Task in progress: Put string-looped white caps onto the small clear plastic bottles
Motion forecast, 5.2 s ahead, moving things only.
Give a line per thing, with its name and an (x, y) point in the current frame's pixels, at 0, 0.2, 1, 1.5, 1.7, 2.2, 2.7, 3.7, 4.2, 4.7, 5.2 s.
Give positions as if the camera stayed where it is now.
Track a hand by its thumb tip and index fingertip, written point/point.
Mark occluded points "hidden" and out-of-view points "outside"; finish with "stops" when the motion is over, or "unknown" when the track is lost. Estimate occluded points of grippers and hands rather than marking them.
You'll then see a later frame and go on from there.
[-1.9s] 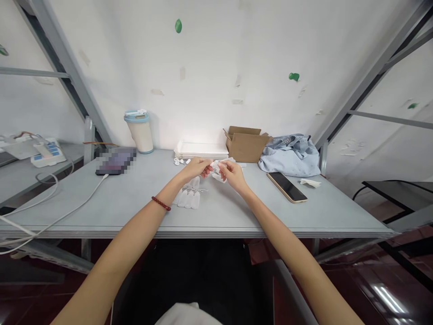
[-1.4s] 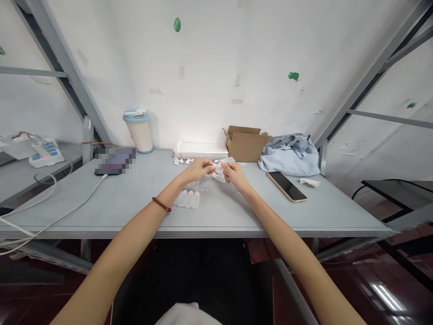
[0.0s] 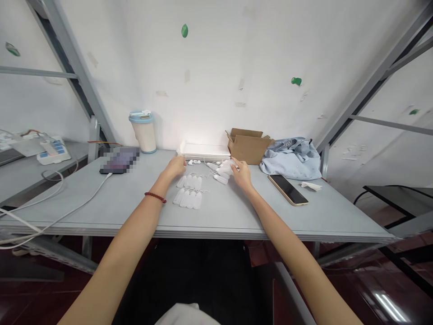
small clear plastic bottle: (198, 201) (198, 201) (198, 202) (208, 185) (212, 179) (209, 177) (211, 176) (217, 173) stops
white cap with string loop: hidden hidden (195, 163) (198, 163) (203, 167) (209, 170) (209, 169) (215, 169) stops
right hand: (232, 164)/(231, 158) (234, 164)/(232, 157) (200, 200)/(196, 200) (205, 186)/(204, 185) (210, 181)/(208, 180) (214, 183)/(210, 189) (216, 181)/(217, 187) (222, 172)/(222, 173) (216, 169)/(221, 170) (219, 165)/(223, 170) (219, 163)/(223, 170)

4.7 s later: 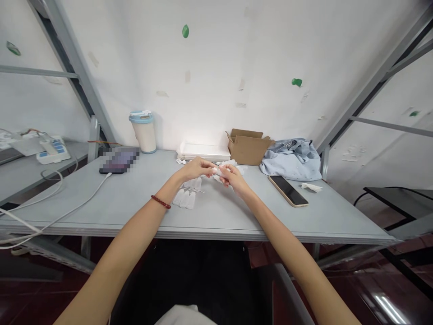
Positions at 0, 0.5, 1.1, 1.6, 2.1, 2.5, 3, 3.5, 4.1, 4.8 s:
small clear plastic bottle: (218, 172) (218, 171) (219, 169) (218, 168) (220, 170) (219, 168) (218, 169) (221, 170) (219, 170) (231, 166)
white cap with string loop: (214, 169) (215, 169) (213, 166) (212, 167) (215, 167) (214, 166) (214, 166) (217, 168) (214, 167) (223, 163)
left hand: (217, 173)/(220, 172) (220, 169)/(214, 177) (218, 167)/(214, 169) (218, 162)/(212, 172) (219, 167)/(214, 172) (218, 164)/(215, 172) (218, 163)/(211, 171) (221, 168)/(214, 170) (218, 166)/(211, 173) (181, 161)/(184, 163)
right hand: (218, 165)/(223, 171) (219, 164)/(223, 170) (221, 164)/(222, 170) (221, 164)/(222, 168) (222, 163)/(225, 174) (223, 162)/(225, 173) (221, 165)/(222, 170) (224, 162)/(229, 175) (221, 167)/(223, 176) (241, 161)/(239, 156)

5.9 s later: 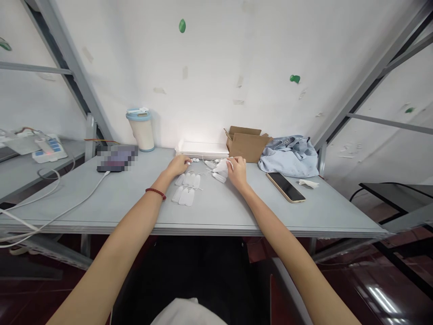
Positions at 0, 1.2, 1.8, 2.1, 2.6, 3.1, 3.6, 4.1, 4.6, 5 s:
small clear plastic bottle: (197, 181) (197, 181) (201, 179) (210, 166) (213, 167) stops
white cap with string loop: hidden (190, 160) (192, 159) (194, 159) (204, 163) (207, 160) stops
left hand: (187, 164)/(192, 163) (189, 161)/(187, 157) (195, 160)/(192, 161) (196, 157)/(195, 158) (206, 161)/(205, 163) (207, 158)/(207, 157) (210, 161)/(208, 154) (209, 163)/(207, 158) stops
right hand: (228, 162)/(226, 159) (207, 184)/(195, 183) (207, 184)/(198, 181) (211, 172)/(205, 168) (218, 164)/(217, 164) (217, 164)/(218, 165) stops

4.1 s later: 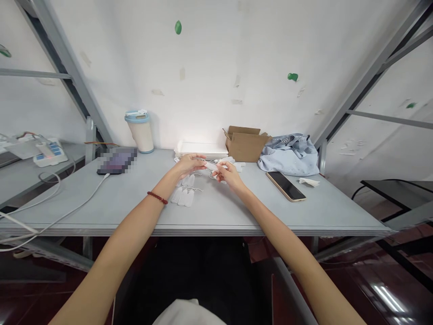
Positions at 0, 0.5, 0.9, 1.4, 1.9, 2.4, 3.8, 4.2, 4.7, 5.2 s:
left hand: (208, 163)/(206, 158) (209, 161)/(206, 160) (209, 160)/(207, 158) (210, 163)/(207, 157) (209, 164)/(207, 160) (211, 161)/(210, 158) (214, 161)/(207, 168) (215, 162)/(213, 165) (215, 161)/(209, 169) (216, 167)/(215, 169)
right hand: (214, 163)/(218, 166) (216, 161)/(219, 166) (216, 161)/(219, 166) (217, 162)/(219, 166) (212, 168)/(215, 168) (213, 164)/(217, 171) (212, 168)/(219, 176) (215, 161)/(218, 173) stops

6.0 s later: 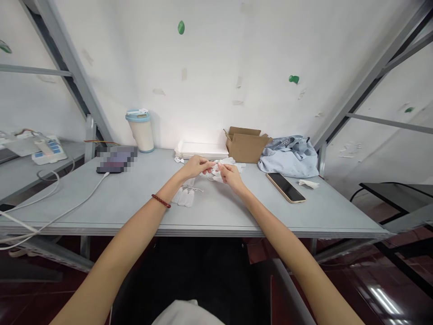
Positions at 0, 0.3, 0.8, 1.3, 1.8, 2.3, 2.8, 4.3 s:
small clear plastic bottle: (191, 182) (191, 182) (191, 182) (191, 182) (191, 182) (191, 182) (192, 182) (209, 167)
white cap with string loop: hidden hidden hidden hidden (192, 161) (191, 157) (192, 157) (204, 164)
left hand: (216, 164)/(210, 172) (190, 156)/(193, 158) (187, 165)/(194, 163) (191, 167)/(193, 168) (192, 164)/(194, 166) (192, 155)/(195, 157) (194, 156)/(195, 159) (209, 162)/(203, 166)
right hand: (217, 162)/(224, 173) (224, 162)/(220, 167) (220, 168)/(219, 164) (222, 167)/(222, 164) (221, 167)/(218, 167) (196, 180)/(191, 181) (194, 179)/(193, 182) (212, 163)/(212, 163)

